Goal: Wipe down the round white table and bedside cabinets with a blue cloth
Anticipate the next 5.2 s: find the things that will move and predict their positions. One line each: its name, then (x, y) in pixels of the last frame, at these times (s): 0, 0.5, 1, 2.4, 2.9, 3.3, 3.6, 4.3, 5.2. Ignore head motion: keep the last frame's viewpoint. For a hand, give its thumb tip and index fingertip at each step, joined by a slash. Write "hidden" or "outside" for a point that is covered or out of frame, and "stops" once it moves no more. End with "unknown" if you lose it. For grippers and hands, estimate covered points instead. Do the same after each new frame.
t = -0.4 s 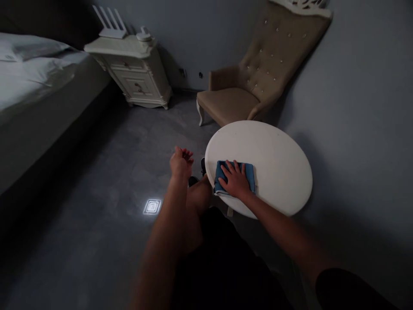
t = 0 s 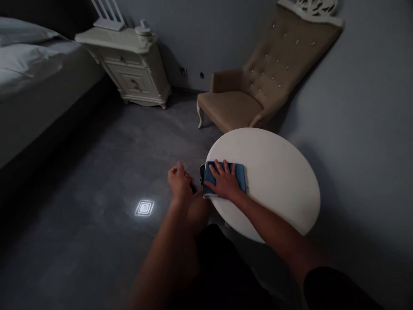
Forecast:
folded blue cloth: (225, 180) (236, 140) (247, 214) (295, 220) (293, 161) (294, 153) (300, 172) (292, 172) (295, 190)
left hand: (180, 160)/(181, 169) (181, 163)/(178, 161) (195, 166)/(192, 166) (196, 172)/(199, 168) (201, 163)/(203, 166) (202, 161)/(204, 167) (203, 164)/(204, 171) (197, 164)/(202, 169) (202, 164)/(203, 168)
right hand: (205, 180)/(210, 164) (220, 133)/(228, 127) (226, 215)/(226, 193) (278, 216)/(281, 197) (282, 156)/(286, 148) (285, 145)/(291, 141) (289, 162)/(296, 157) (282, 167)/(285, 159) (283, 184)/(287, 173)

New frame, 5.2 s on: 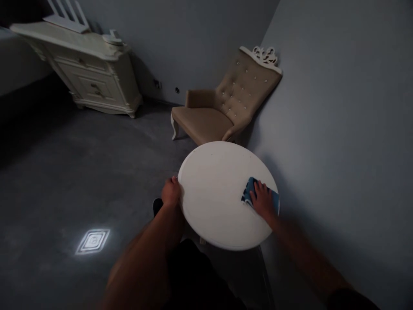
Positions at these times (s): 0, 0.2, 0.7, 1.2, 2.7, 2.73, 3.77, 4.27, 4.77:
folded blue cloth: (261, 196) (257, 222) (255, 173) (256, 167) (263, 170) (263, 170) (257, 171) (255, 165) (254, 234)
right hand: (251, 192)/(254, 181) (247, 220)/(246, 204) (246, 168)/(249, 162) (247, 160)/(252, 156) (258, 165)/(264, 162) (258, 168)/(264, 163) (249, 167)/(251, 160) (248, 160)/(253, 156) (242, 231)/(240, 213)

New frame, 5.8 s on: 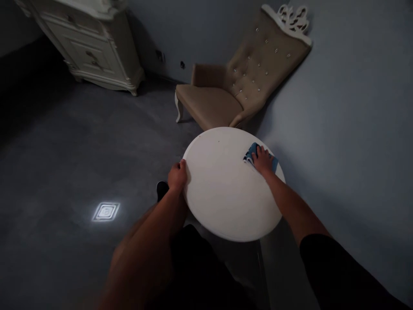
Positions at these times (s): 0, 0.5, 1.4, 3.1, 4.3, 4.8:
folded blue cloth: (261, 158) (254, 221) (260, 146) (256, 153) (251, 140) (243, 185)
right hand: (253, 153)/(257, 147) (242, 218)/(242, 199) (251, 142)/(256, 136) (247, 147)/(253, 142) (243, 134)/(248, 130) (231, 181)/(236, 170)

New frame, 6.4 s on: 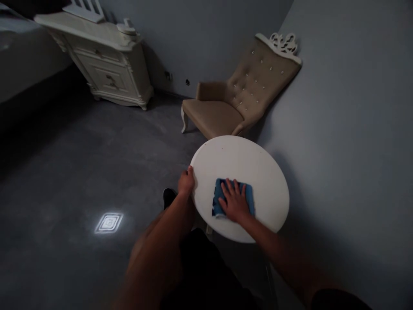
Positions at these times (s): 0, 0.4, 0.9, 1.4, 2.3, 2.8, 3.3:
folded blue cloth: (234, 199) (232, 186) (242, 144) (229, 197) (239, 143) (225, 179) (225, 162)
right hand: (219, 198)/(220, 181) (218, 186)/(218, 171) (233, 137)/(238, 134) (214, 196)/(216, 178) (230, 136)/(236, 132) (212, 179)/(215, 166) (214, 160)/(218, 151)

